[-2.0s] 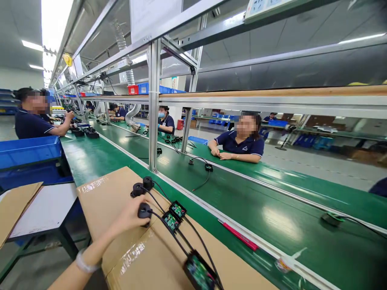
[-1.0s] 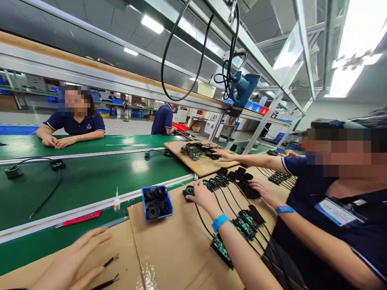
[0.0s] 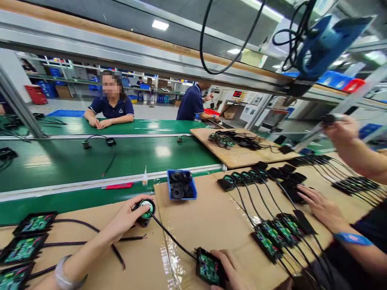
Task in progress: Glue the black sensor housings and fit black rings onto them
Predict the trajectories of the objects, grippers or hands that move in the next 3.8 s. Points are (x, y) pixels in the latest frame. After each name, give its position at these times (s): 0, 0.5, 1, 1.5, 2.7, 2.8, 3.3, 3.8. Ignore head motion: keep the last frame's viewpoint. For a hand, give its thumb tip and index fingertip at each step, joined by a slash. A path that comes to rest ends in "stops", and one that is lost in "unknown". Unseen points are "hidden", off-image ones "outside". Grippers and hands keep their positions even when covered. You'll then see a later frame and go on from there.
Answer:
black sensor housing with cable and circuit box: (144, 211) (120, 224) (121, 208) (134, 214) (140, 228) (141, 231) (143, 237) (143, 237)
small white glue bottle: (145, 178) (145, 178) (146, 180) (175, 213) (195, 229) (195, 230) (184, 231) (170, 232)
left hand: (153, 204)/(153, 201) (133, 207)/(135, 215) (134, 211)/(137, 205) (144, 238)/(147, 214) (146, 258)/(150, 230) (146, 261)/(152, 232) (143, 271)/(155, 236) (145, 267)/(155, 235)
right hand: (219, 285)/(210, 254) (184, 221)/(182, 213) (138, 177)/(141, 175) (174, 204)/(173, 206) (192, 224)/(192, 221) (193, 223)/(190, 223) unknown

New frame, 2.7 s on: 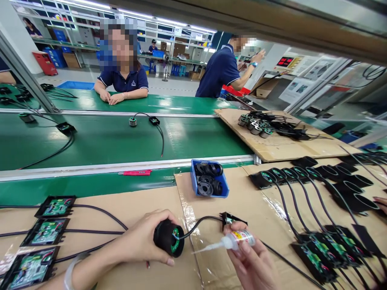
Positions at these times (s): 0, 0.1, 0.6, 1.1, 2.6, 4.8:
black sensor housing with cable and circuit box: (169, 238) (170, 240) (171, 245) (171, 245) (171, 246) (180, 258)
small white glue bottle: (235, 241) (233, 240) (224, 245) (212, 251) (208, 253) hidden
left hand: (176, 268)/(177, 232) (174, 269)/(179, 234) (171, 276)/(182, 239) (172, 272)/(182, 238) (169, 270)/(183, 239) outside/(190, 248)

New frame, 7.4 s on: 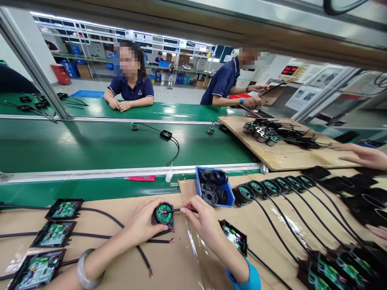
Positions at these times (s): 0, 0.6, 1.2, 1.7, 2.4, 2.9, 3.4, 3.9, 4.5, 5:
black sensor housing with cable and circuit box: (163, 215) (164, 216) (167, 223) (166, 215) (166, 214) (167, 215) (167, 213) (167, 213) (166, 215) (165, 216)
black plastic ring: hidden hidden (175, 211) (166, 209) (166, 208) (166, 209) (166, 215) (166, 210) (166, 210) (166, 213)
left hand: (166, 227)/(170, 206) (168, 228)/(168, 197) (179, 226)/(181, 203) (168, 217)/(172, 211) (175, 219)/(173, 204) (175, 223)/(174, 204) (171, 225)/(171, 211) (172, 203)/(173, 208) (175, 205)/(171, 209) (165, 188)/(170, 197)
right hand: (185, 206)/(184, 211) (207, 197)/(205, 186) (174, 226)/(177, 204) (186, 215)/(179, 215) (188, 213)/(181, 212) (190, 215)/(180, 214) (188, 224)/(177, 216) (174, 232)/(169, 217) (175, 230)/(167, 217) (173, 226)/(170, 217)

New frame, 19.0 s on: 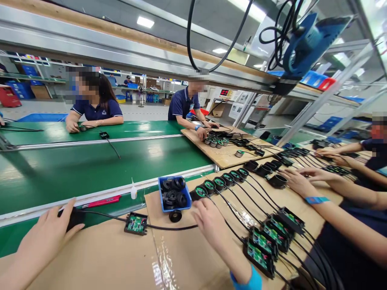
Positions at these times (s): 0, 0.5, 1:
black sensor housing with cable and circuit box: (198, 193) (204, 196) (160, 227)
right hand: (194, 211)/(191, 206) (203, 203)/(204, 191) outside/(206, 252)

